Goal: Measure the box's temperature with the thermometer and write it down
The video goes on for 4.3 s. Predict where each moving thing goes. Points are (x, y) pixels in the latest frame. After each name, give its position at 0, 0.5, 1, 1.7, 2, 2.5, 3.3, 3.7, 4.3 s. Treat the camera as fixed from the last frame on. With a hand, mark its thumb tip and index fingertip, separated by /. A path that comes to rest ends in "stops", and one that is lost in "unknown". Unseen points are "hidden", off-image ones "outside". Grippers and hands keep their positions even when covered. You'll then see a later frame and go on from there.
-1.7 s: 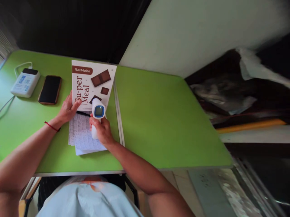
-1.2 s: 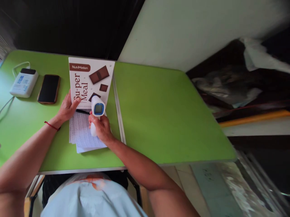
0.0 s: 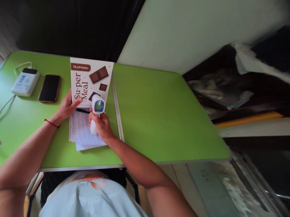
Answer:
white Super Meal box: (90, 83) (91, 84) (88, 80) (88, 82) (87, 82) (88, 81) (85, 78) (89, 79) (94, 79)
white and blue infrared thermometer: (97, 112) (108, 107) (123, 111) (126, 115) stops
black pen: (84, 111) (84, 111) (84, 111) (90, 114) (92, 115) (119, 116) (114, 121) (105, 130) (115, 121)
paper record notebook: (87, 130) (87, 130) (87, 130) (87, 130) (87, 130) (91, 125) (88, 125) stops
left hand: (82, 99)/(81, 93) (83, 99)/(81, 93) (81, 97)/(77, 85) (80, 99)/(74, 86) (78, 99)/(68, 91) (101, 137)/(99, 122) (77, 94)/(63, 90) (83, 97)/(70, 93) (96, 128)/(93, 120)
right hand: (89, 113)/(91, 114) (100, 112)/(100, 114) (119, 117)/(123, 111) (102, 117)/(101, 113) (104, 115)/(104, 117) (105, 115)/(107, 115) (101, 117)/(99, 116) (94, 124)/(93, 121) (104, 116)/(103, 113)

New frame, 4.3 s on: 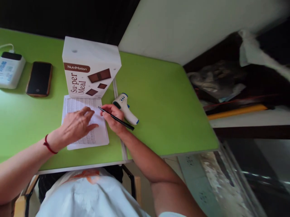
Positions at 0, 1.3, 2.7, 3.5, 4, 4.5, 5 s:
black pen: (116, 119) (113, 116) (114, 116) (116, 115) (116, 115) (120, 121) (83, 128)
left hand: (94, 125)/(90, 116) (97, 136)/(96, 121) (97, 136)/(95, 121) (96, 136)/(94, 122) (97, 136)/(94, 123) (95, 128)/(89, 126) (82, 93)/(72, 75)
right hand: (103, 112)/(101, 109) (99, 112)/(101, 116) (101, 111)/(103, 115) (102, 111)/(103, 115) (102, 111)/(103, 114) (106, 110)/(106, 111) (95, 125)/(91, 126)

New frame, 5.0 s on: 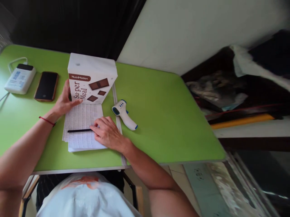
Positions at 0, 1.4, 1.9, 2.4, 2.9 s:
white and blue infrared thermometer: (124, 115) (111, 111) (101, 114) stops
left hand: (84, 99)/(76, 82) (85, 107)/(81, 93) stops
right hand: (96, 129)/(92, 129) (108, 114)/(102, 111) (95, 118)/(95, 120) (95, 119)/(93, 118) (95, 119)/(94, 121)

